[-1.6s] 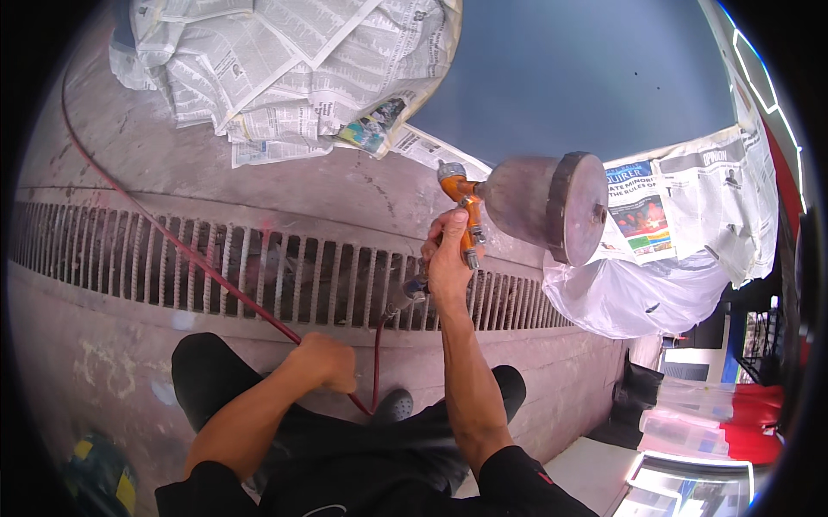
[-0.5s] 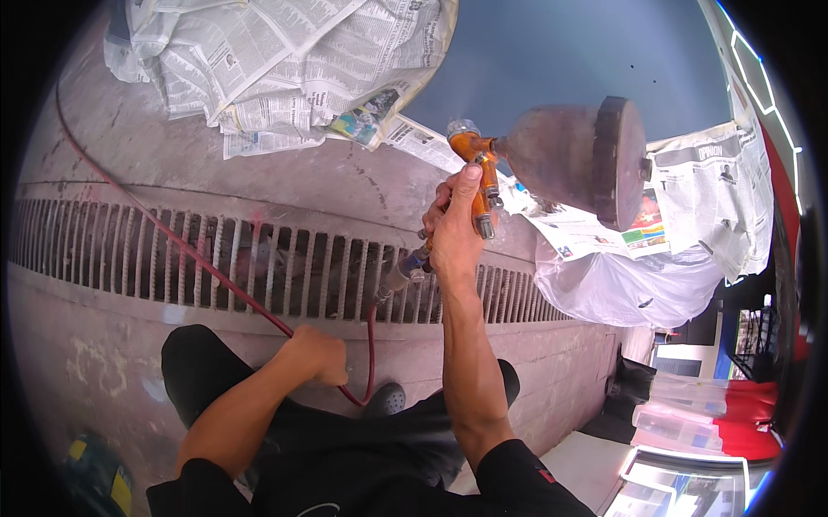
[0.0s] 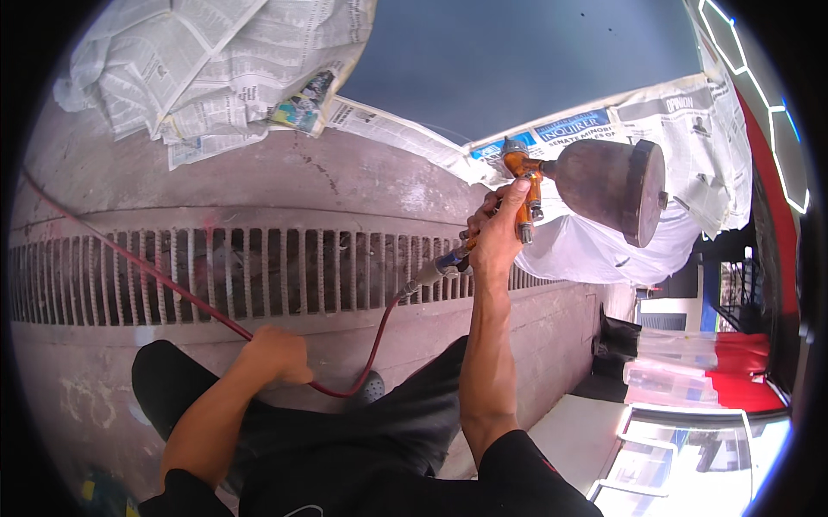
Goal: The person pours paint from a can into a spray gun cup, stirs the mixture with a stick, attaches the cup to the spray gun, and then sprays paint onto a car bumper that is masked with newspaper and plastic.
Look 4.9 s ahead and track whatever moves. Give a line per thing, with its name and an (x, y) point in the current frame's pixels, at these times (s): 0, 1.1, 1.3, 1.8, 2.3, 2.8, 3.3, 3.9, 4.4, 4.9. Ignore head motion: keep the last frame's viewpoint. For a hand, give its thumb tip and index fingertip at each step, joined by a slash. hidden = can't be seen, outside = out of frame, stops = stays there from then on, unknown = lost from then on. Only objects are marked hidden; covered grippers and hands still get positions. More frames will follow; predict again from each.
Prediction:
orange spray gun with metal cup: (563, 178) (530, 114) (595, 170) (593, 170) outside (655, 164) (647, 101) hidden (688, 117) (729, 138)
red air hose: (201, 305) (190, 298) (182, 291) (147, 346) (92, 481) hidden hidden hidden hidden hidden
left hand: (299, 374)/(287, 364) (304, 376)/(295, 362) (302, 378)/(288, 363) (292, 400)/(270, 396) outside outside outside unknown
right hand: (526, 179)/(497, 198) (484, 123)/(445, 151) (561, 170)/(526, 187) (554, 165)/(530, 185) outside/(349, 46) (626, 158)/(604, 189) (617, 75)/(572, 114) unknown

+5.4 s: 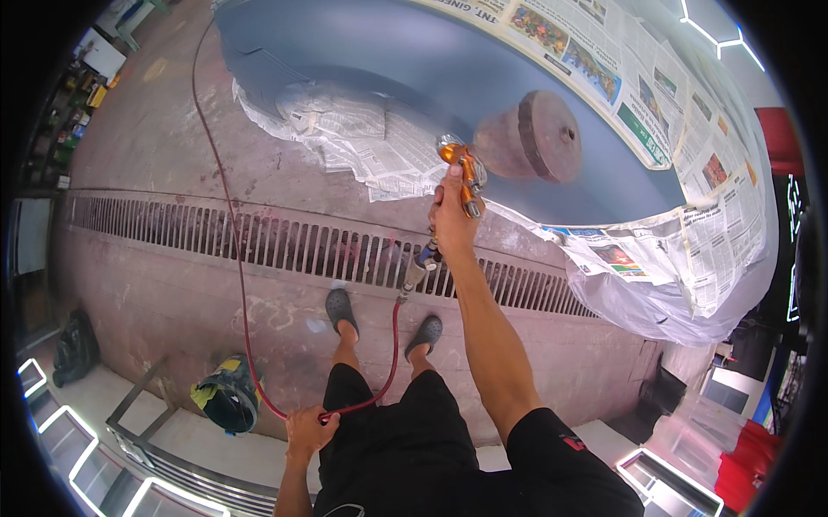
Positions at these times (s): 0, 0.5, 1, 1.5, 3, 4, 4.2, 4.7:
orange spray gun with metal cup: (485, 153) (590, 199) (671, 282) (602, 180) (668, 212) (672, 192) (695, 229) (718, 256)
red air hose: (246, 336) (279, 316) (312, 296) (328, 283) (385, 284) (383, 268) (441, 276) (514, 278)
left hand: (337, 416)/(325, 418) (367, 414)/(351, 415) (398, 414)/(385, 409) (514, 256)/(517, 253) (289, 377)/(294, 378) (289, 358)/(293, 359) (315, 355)/(319, 358) (343, 360)/(342, 361)
right hand: (456, 167)/(442, 187) (568, 208)/(546, 225) (658, 282)/(639, 286) (586, 194)/(564, 217) (660, 219)/(637, 235) (670, 193)/(646, 215) (691, 228)/(669, 246) (716, 253)/(695, 261)

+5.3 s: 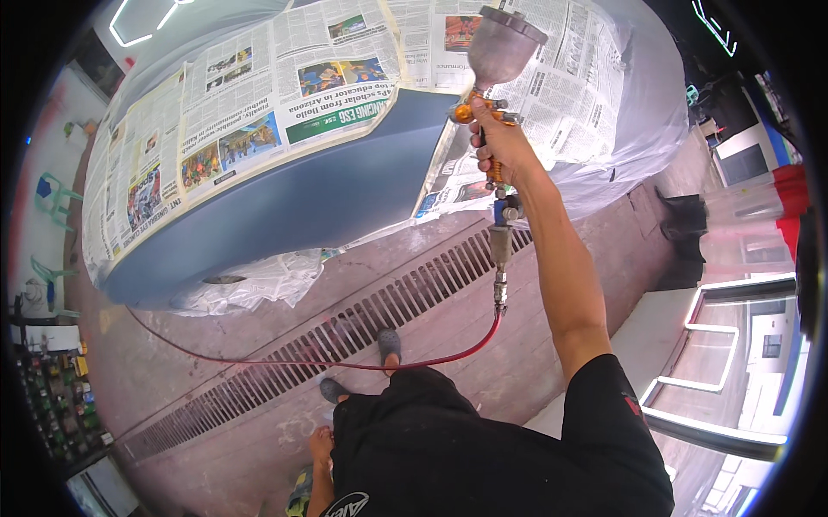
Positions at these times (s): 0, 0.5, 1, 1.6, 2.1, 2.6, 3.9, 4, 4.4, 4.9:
orange spray gun with metal cup: (484, 93) (479, 64) (474, 71) (228, 163) (109, 243) (79, 320) (78, 308) (82, 308) (82, 303) (123, 275)
red air hose: (278, 362) (341, 333) (283, 380) (246, 445) (225, 469) (134, 414) (141, 377) (152, 377) (149, 379) (136, 382)
left hand: (326, 426)/(328, 424) (400, 358)/(386, 323) (341, 413)/(337, 409) (297, 480)/(300, 488) (272, 509)/(279, 515) (146, 432)/(154, 425) (167, 466)/(169, 470) (174, 475)/(175, 479) (168, 463)/(172, 470) (168, 451)/(165, 459)
right hand: (474, 96)/(476, 131) (465, 60)/(470, 91) (465, 76)/(470, 105) (220, 172)/(246, 192) (108, 250)/(124, 260) (77, 330)/(93, 336) (79, 314)/(87, 327) (81, 316)/(89, 324) (81, 307)/(94, 317) (120, 280)/(140, 293)

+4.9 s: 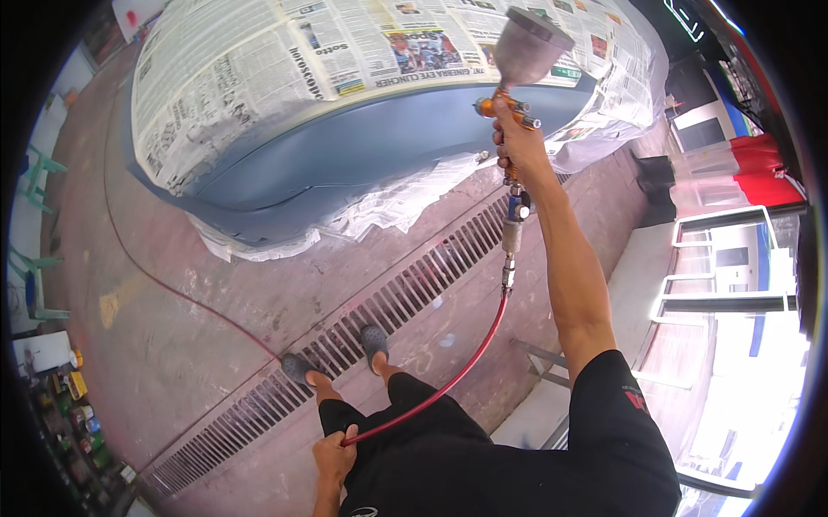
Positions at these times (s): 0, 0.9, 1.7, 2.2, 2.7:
orange spray gun with metal cup: (507, 96) (265, 196) (478, 158) (513, 183) (342, 276)
red air hose: (259, 341) (266, 375) (287, 356) (294, 353) (276, 351)
left hand: (356, 427)/(344, 448) (309, 471)/(311, 485) (365, 438)/(356, 455) (384, 425)/(375, 441) (364, 441)/(359, 456)
right hand: (496, 99)/(497, 125) (253, 232)/(267, 249) (463, 176)/(455, 198) (484, 197)/(479, 206) (332, 279)/(337, 277)

